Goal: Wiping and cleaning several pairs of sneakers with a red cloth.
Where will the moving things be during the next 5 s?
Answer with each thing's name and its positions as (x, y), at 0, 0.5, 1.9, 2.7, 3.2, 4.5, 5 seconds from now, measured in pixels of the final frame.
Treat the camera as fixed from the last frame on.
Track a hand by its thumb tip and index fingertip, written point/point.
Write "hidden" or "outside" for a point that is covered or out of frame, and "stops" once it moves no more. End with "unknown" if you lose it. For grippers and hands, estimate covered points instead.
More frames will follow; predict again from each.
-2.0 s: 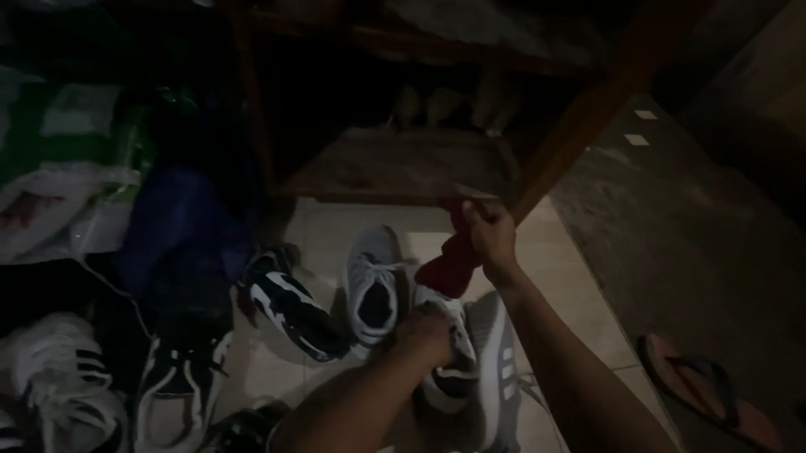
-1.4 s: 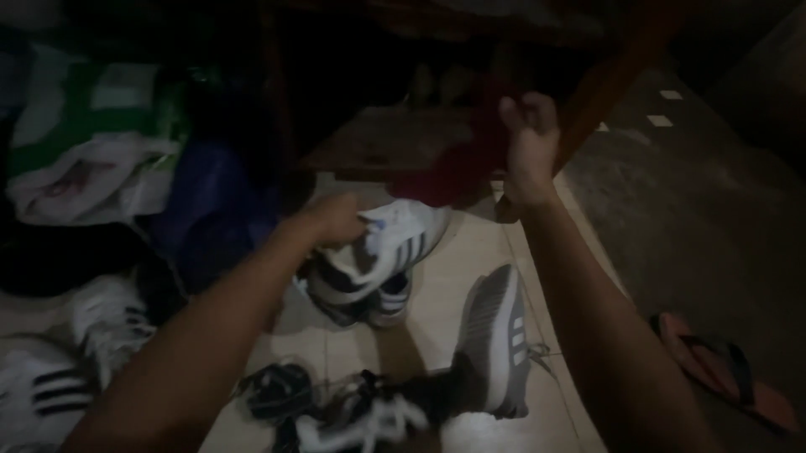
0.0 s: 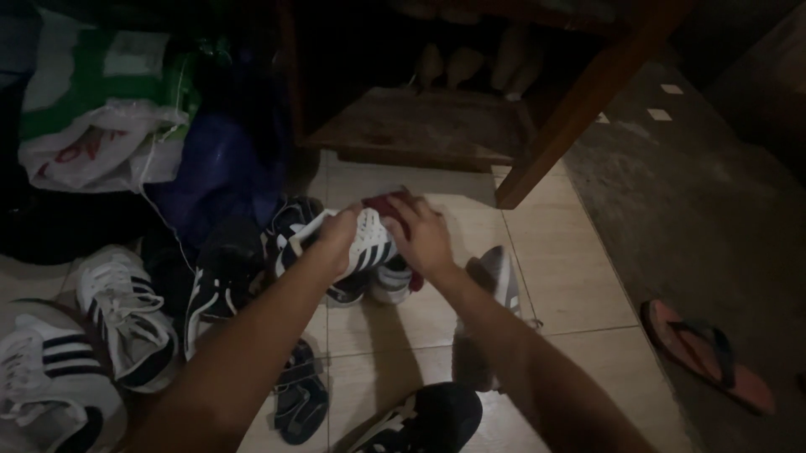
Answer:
red cloth: (390, 211) (396, 195) (415, 226) (333, 200) (418, 221) (352, 201) (381, 214)
white sneaker with black stripes and gum sole: (349, 244) (341, 244) (346, 237) (325, 245) (338, 237) (326, 245) (342, 249)
left hand: (355, 206)/(361, 218) (342, 197)/(349, 208) (335, 202)/(326, 210) (338, 212)/(341, 223) (337, 218)/(332, 233) (361, 260)/(358, 264) (318, 206)/(319, 219)
right hand: (388, 221)/(392, 197) (372, 216)/(372, 200) (417, 206)/(419, 198) (345, 209)/(341, 197) (408, 185)/(408, 183) (352, 220)/(354, 207) (396, 213)/(392, 211)

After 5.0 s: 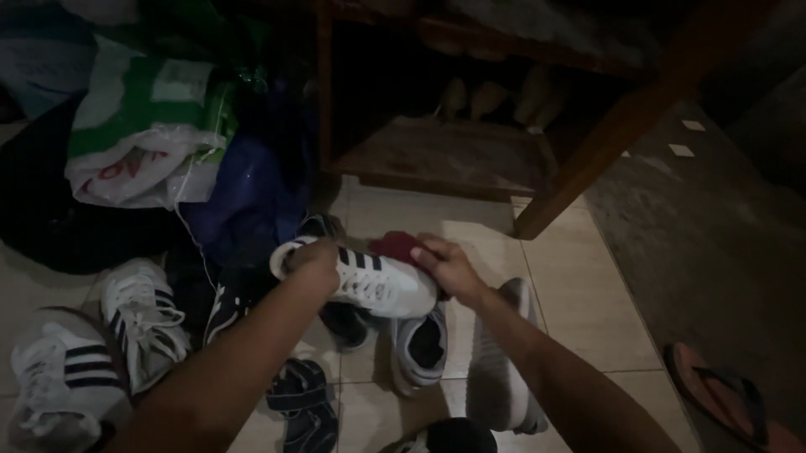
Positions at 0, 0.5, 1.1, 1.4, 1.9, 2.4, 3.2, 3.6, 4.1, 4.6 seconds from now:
red cloth: (401, 248) (397, 196) (432, 222) (406, 205) (411, 189) (416, 201) (397, 191) (391, 195) (393, 218) (373, 220)
white sneaker with black stripes and gum sole: (359, 278) (391, 269) (387, 274) (378, 273) (377, 271) (387, 250) (379, 240) (374, 233) (370, 241) (354, 248)
left hand: (338, 235)/(338, 247) (367, 190)/(386, 201) (390, 191)/(403, 208) (371, 183)/(378, 200) (376, 182)/(388, 198) (392, 165)/(376, 188) (370, 195)/(380, 191) (354, 206)/(366, 216) (353, 196)/(361, 213) (333, 202)/(334, 226)
right hand: (415, 248)/(411, 245) (401, 225)/(401, 197) (424, 187)/(428, 177) (392, 239)/(404, 206) (408, 215)/(406, 207) (427, 176)/(417, 191) (398, 208)/(399, 192) (400, 217)/(395, 213) (412, 217)/(397, 217) (390, 230)/(381, 226)

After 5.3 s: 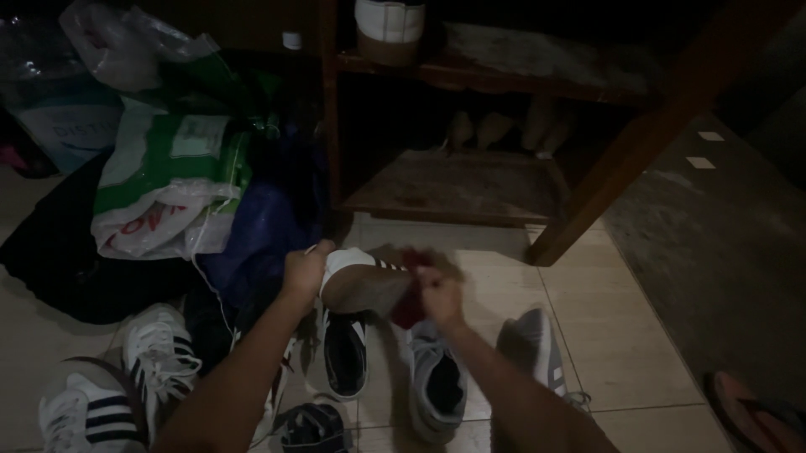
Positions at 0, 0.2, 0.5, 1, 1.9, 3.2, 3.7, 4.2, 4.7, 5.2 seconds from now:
red cloth: (411, 289) (389, 276) (410, 293) (386, 269) (373, 252) (382, 265) (393, 271) (390, 274) (417, 289) (417, 280)
white sneaker with black stripes and gum sole: (365, 282) (354, 283) (362, 285) (350, 283) (354, 279) (353, 291) (350, 288) (352, 292) (363, 295) (344, 300)
left hand: (332, 244)/(336, 259) (328, 244)/(335, 257) (326, 250)/(330, 265) (323, 248)/(326, 266) (332, 242)/(337, 266) (331, 253)/(332, 272) (321, 255)/(326, 272) (319, 260)/(321, 282) (325, 264)/(322, 281) (394, 300)/(385, 300)
right hand: (426, 277)/(418, 272) (393, 263)/(388, 261) (415, 267)/(413, 266) (394, 280)/(391, 274) (386, 264)/(379, 261) (392, 283)/(389, 278) (401, 289)/(399, 283) (396, 281)/(391, 276) (422, 272)/(416, 271) (429, 266)/(427, 269)

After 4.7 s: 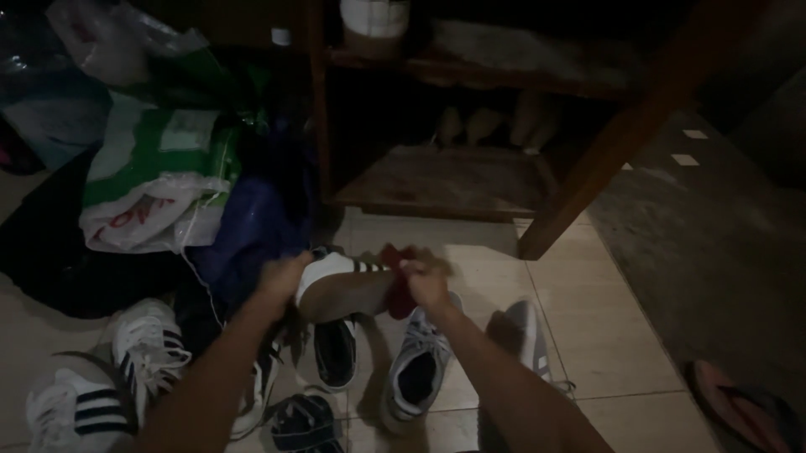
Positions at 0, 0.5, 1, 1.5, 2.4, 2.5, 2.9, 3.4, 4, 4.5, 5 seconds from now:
red cloth: (399, 279) (399, 270) (417, 225) (415, 199) (414, 197) (416, 232) (420, 222) (421, 189) (387, 278) (392, 277) (368, 246)
white sneaker with black stripes and gum sole: (346, 286) (327, 290) (338, 273) (341, 262) (348, 265) (351, 267) (353, 266) (407, 236) (362, 266) (358, 267) (352, 270)
left hand: (308, 256)/(305, 272) (377, 290)/(368, 290) (389, 281)/(390, 241) (389, 252)/(384, 238) (383, 262)/(392, 226) (386, 267)/(394, 221) (398, 263)/(408, 217) (416, 243)/(408, 197) (373, 272)/(360, 232) (370, 259)/(349, 225) (363, 266)/(355, 238)
right hand: (404, 262)/(399, 262) (410, 256)/(409, 259) (414, 240)/(420, 240) (403, 229)/(410, 223) (409, 213)/(417, 206) (418, 186)/(417, 194) (436, 188)/(434, 191) (441, 169)/(430, 180) (389, 216)/(385, 221) (394, 242)/(401, 248) (376, 254)/(377, 239)

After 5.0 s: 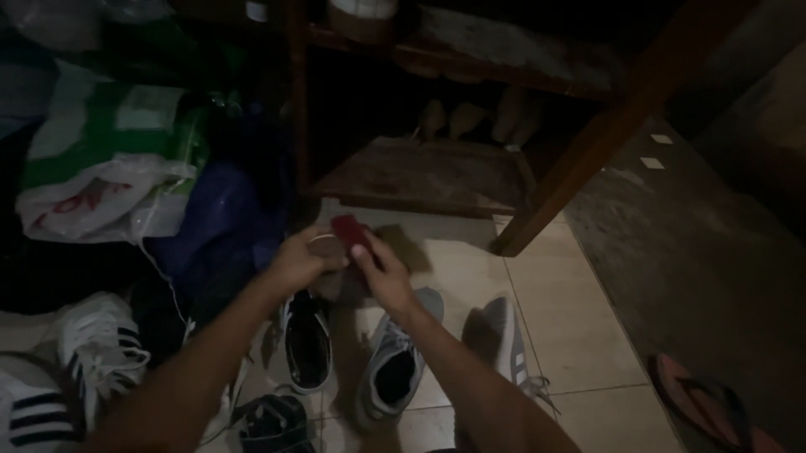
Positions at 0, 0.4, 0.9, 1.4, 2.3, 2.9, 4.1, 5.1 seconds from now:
red cloth: (353, 239) (363, 263) (401, 259) (380, 259) (381, 261) (418, 272) (445, 176) (411, 301)
white sneaker with black stripes and gum sole: (335, 264) (328, 293) (349, 287) (342, 289) (344, 291) (358, 282) (388, 236) (362, 287)
left hand: (346, 260)/(338, 230) (320, 289)/(318, 282) (329, 301)/(318, 264) (328, 302)/(319, 263) (334, 302)/(323, 264) (389, 271)/(353, 243) (397, 154)/(379, 178) (336, 235)/(336, 241)
right hand: (360, 248)/(361, 232) (335, 256)/(334, 252) (402, 265)/(407, 257) (382, 286)/(386, 271) (375, 292)/(380, 288) (425, 258)/(424, 259) (472, 165)/(446, 160) (428, 251)/(438, 256)

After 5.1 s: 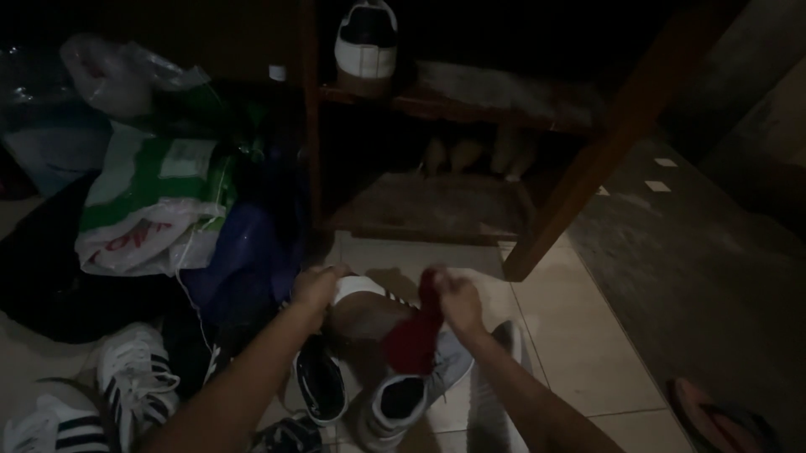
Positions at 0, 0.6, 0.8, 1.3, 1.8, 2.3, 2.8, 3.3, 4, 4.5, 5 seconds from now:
red cloth: (416, 330) (412, 316) (402, 266) (422, 314) (393, 294) (388, 298) (392, 291) (399, 287) (395, 294) (412, 293) (430, 321)
white sneaker with black stripes and gum sole: (368, 317) (361, 326) (365, 322) (369, 320) (368, 320) (355, 330) (363, 322) (368, 322) (353, 332) (371, 321) (376, 322)
left hand: (343, 268)/(344, 274) (325, 280)/(319, 284) (332, 275)/(329, 284) (330, 282)/(331, 297) (333, 282)/(331, 293) (314, 290)/(324, 291) (337, 283)/(327, 292) (336, 283)/(331, 297) (321, 279)/(331, 279) (336, 286)/(326, 298) (328, 291)/(329, 304)
right hand: (429, 281)/(441, 286) (417, 319)/(415, 317) (408, 287)/(406, 278) (425, 301)/(425, 305) (404, 299)/(400, 291) (354, 311)/(346, 293) (390, 297)/(386, 290) (402, 285)/(396, 283) (363, 310)/(358, 291) (420, 289)/(415, 282) (437, 299)/(433, 300)

